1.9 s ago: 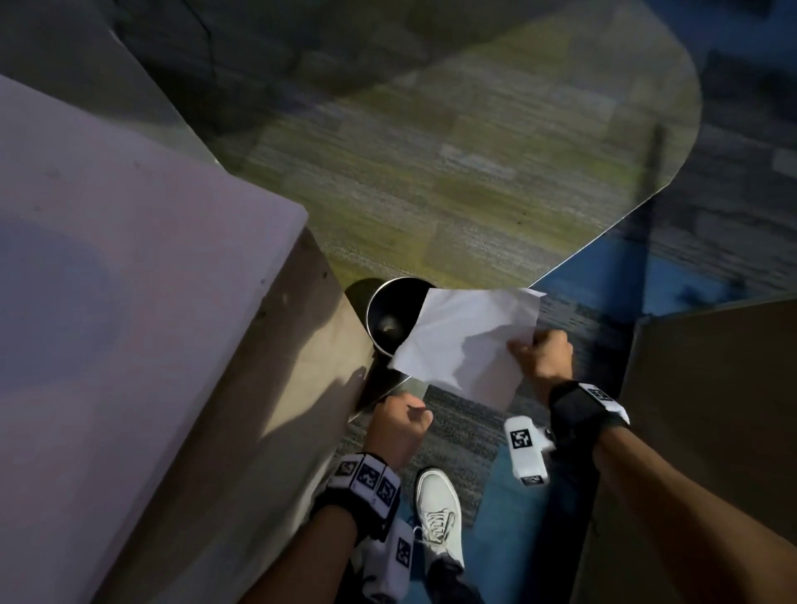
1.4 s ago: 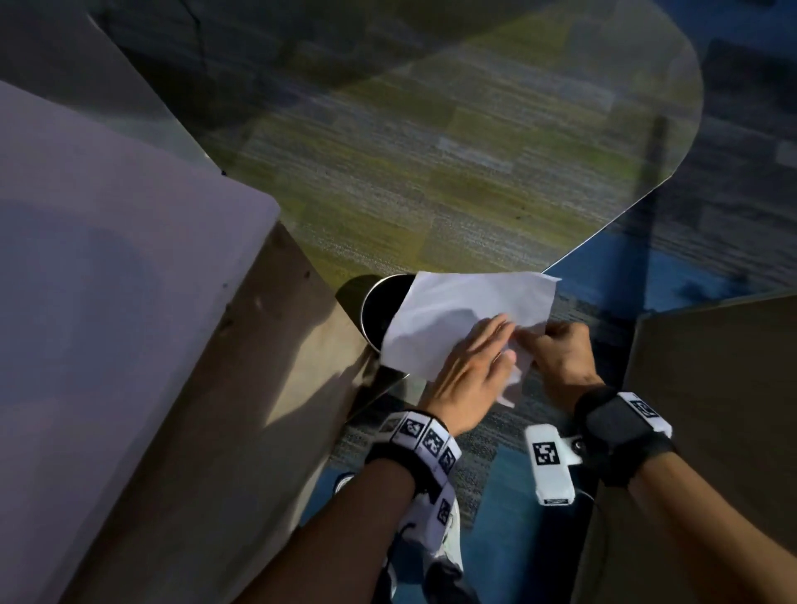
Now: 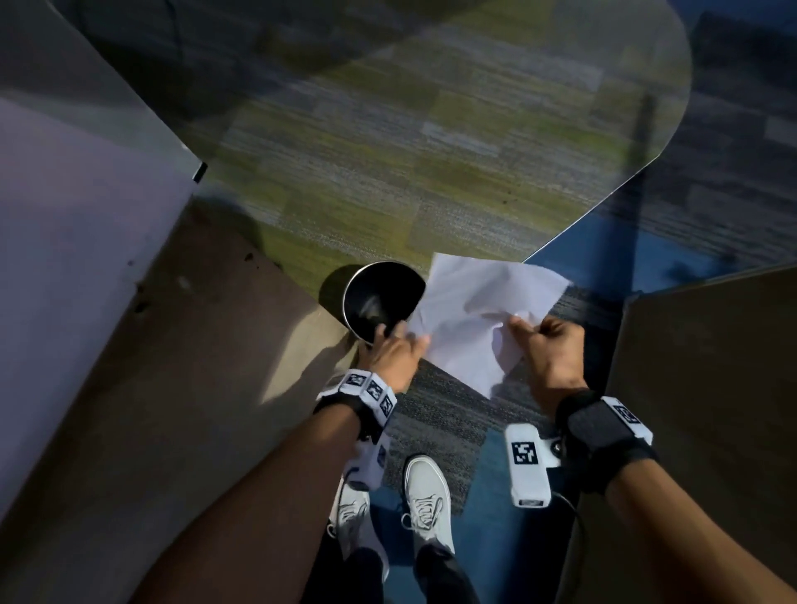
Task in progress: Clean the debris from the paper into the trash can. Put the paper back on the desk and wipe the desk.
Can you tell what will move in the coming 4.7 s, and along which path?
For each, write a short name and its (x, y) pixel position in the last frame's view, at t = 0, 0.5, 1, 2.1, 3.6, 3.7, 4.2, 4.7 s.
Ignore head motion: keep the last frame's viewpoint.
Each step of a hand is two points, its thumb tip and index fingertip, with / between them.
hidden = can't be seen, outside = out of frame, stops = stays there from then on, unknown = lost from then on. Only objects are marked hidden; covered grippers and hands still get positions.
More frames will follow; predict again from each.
white sheet of paper: (483, 316) (463, 321) (391, 117) outside outside outside outside outside
left hand: (426, 337)/(421, 338) (438, 313)/(392, 293) unknown
right hand: (508, 315)/(509, 328) (513, 346)/(524, 358) (710, 48)/(634, 85) unknown

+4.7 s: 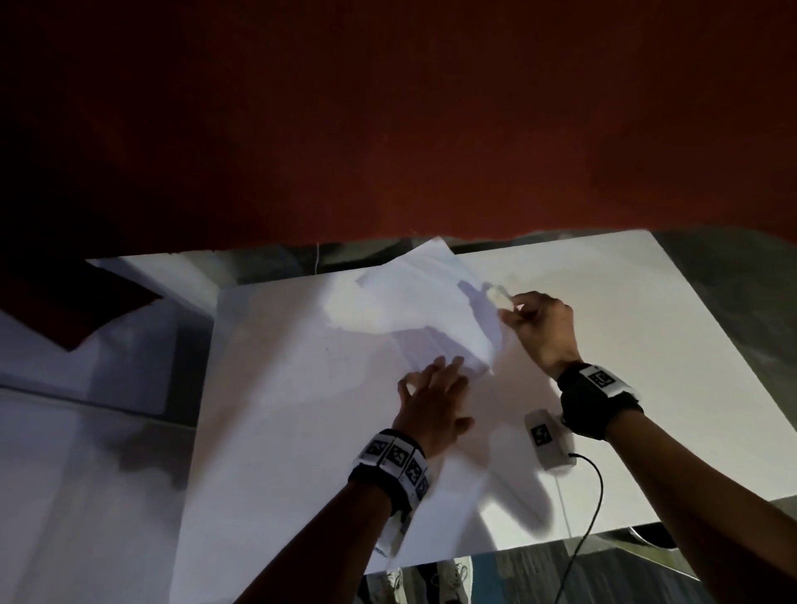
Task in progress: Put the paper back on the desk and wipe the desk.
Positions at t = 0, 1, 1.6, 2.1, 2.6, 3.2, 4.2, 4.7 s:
white sheet of paper: (430, 311) (490, 305) (490, 305) (490, 305) (490, 305) (490, 305) (490, 305) (392, 314)
small white eraser: (501, 299) (496, 322) (496, 322) (496, 322) (496, 322) (496, 322) (496, 322) (409, 335)
left hand: (469, 419)/(467, 378) (329, 376)/(284, 350) (330, 366)/(302, 336) (303, 434)/(284, 395) (405, 474)/(369, 429) (387, 480)/(355, 453) (467, 453)/(442, 408) (408, 397)/(406, 372)
right hand: (501, 312)/(510, 311) (399, 374)/(399, 371) (435, 374)/(438, 376) (546, 390)/(521, 360) (537, 433)/(512, 406) (558, 456)/(533, 429) (589, 383)/(586, 357) (468, 396)/(445, 362)

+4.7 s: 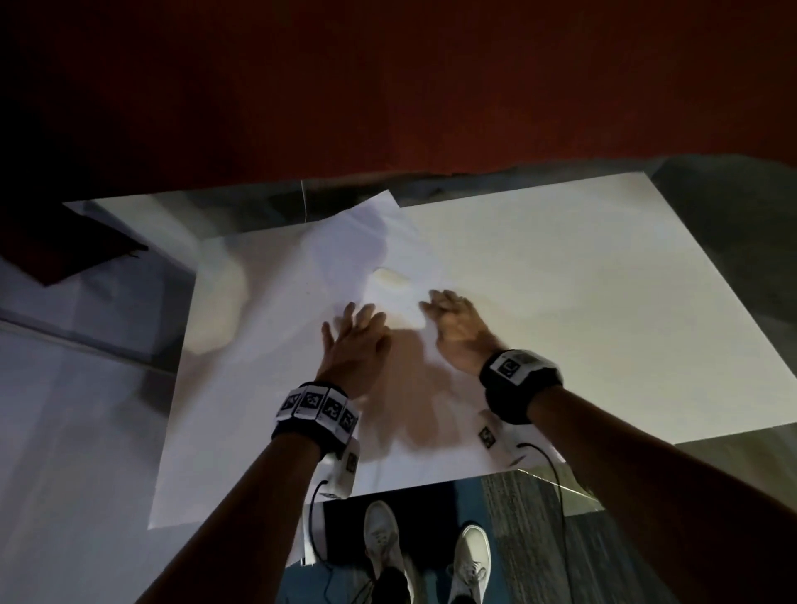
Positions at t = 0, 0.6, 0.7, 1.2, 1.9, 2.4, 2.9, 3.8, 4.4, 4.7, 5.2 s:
white sheet of paper: (374, 259) (280, 286) stops
small white eraser: (390, 279) (282, 305) stops
left hand: (385, 334)/(384, 312) (283, 352)/(270, 333) (357, 371)/(334, 347) (472, 386)/(431, 359) (524, 397)/(486, 375) (578, 395)/(542, 363) (515, 325)/(470, 307) (438, 264)/(411, 247) (468, 249)/(433, 237) (624, 320)/(601, 295) (623, 272)/(610, 247)
right hand: (446, 334)/(424, 302) (546, 345)/(540, 320) (553, 353)/(541, 324) (617, 380)/(605, 354) (631, 392)/(621, 359) (661, 396)/(657, 359) (680, 391)/(659, 359) (676, 407)/(656, 357) (669, 393)/(654, 355) stops

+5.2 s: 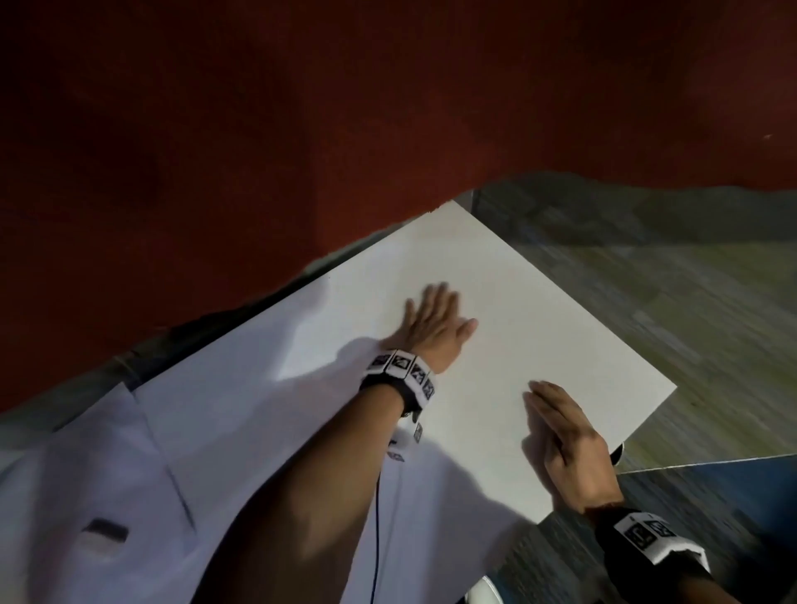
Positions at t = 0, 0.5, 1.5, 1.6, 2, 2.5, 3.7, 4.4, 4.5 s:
left hand: (468, 319)/(450, 293) (504, 313)/(491, 287) (472, 382)/(429, 362) (555, 382)/(511, 352) (465, 376)/(418, 362) (446, 455)/(395, 444) (380, 563)/(325, 558) (542, 432)/(465, 426) (554, 420)/(478, 416)
right hand: (554, 435)/(526, 397) (593, 404)/(581, 364) (637, 418)/(618, 378) (651, 416)/(620, 382) (674, 435)/(635, 390) (675, 441)/(637, 395) (671, 432)/(640, 402) (713, 434)/(669, 396) (724, 439)/(680, 398)

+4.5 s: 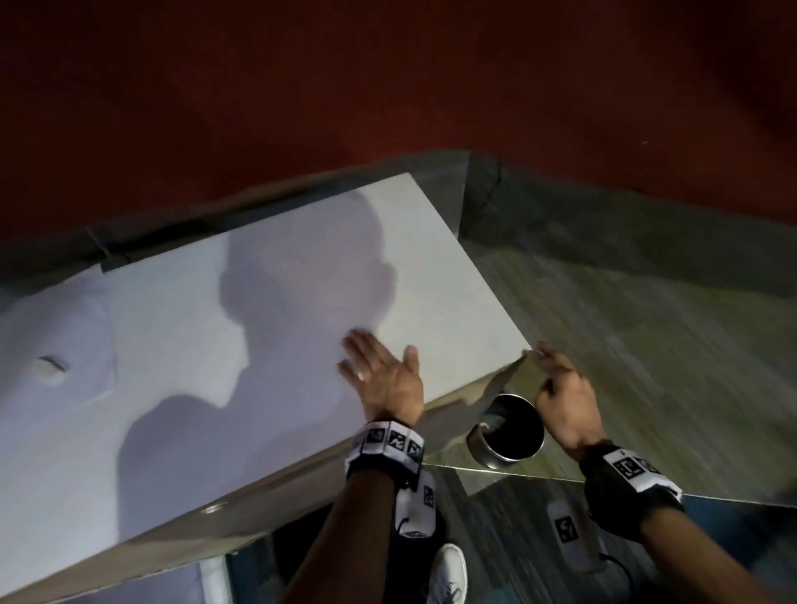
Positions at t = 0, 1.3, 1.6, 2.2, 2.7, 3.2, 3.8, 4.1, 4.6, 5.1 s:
left hand: (406, 345)/(359, 340) (509, 363)/(464, 336) (529, 359)/(497, 320) (525, 339)/(499, 305) (533, 336)/(494, 310) (556, 359)/(541, 327) (572, 364)/(554, 332) (470, 358)/(417, 346) (377, 400)/(361, 367) (363, 437)/(327, 423)
right hand: (549, 394)/(528, 357) (603, 422)/(579, 388) (593, 427)/(570, 393) (599, 433)/(571, 399) (602, 437)/(575, 405) (589, 433)/(561, 403) (584, 436)/(555, 406) (598, 451)/(565, 420) (563, 417)/(538, 382) (502, 405)/(484, 369)

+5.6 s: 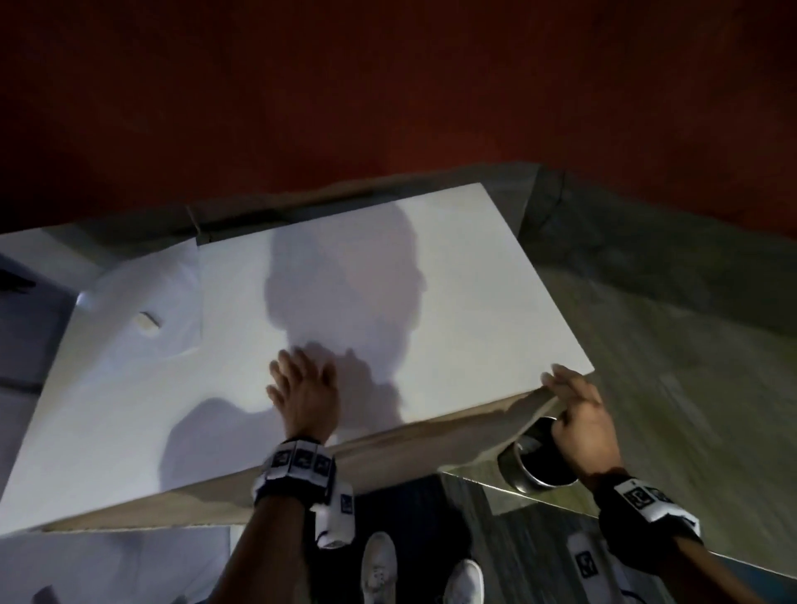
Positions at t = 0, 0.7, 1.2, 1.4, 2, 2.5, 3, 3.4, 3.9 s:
white sheet of paper: (139, 309) (139, 309) (139, 309) (139, 309) (139, 309) (139, 309) (139, 309) (134, 316) (266, 309)
small white eraser: (148, 324) (148, 324) (148, 324) (148, 324) (148, 324) (148, 324) (148, 324) (142, 323) (273, 331)
left hand: (329, 369)/(297, 357) (428, 294)/(399, 279) (515, 291)/(487, 266) (576, 348)/(538, 314) (656, 394)/(620, 361) (502, 296)/(532, 324) (202, 354)/(204, 346) (201, 365)/(190, 350) (297, 407)/(300, 370)
right hand: (569, 428)/(544, 383) (658, 461)/(641, 416) (683, 490)/(661, 439) (670, 493)/(645, 445) (685, 498)/(660, 449) (567, 405)/(542, 323) (369, 382)/(359, 370) (269, 372)/(257, 344) (307, 371)/(289, 354)

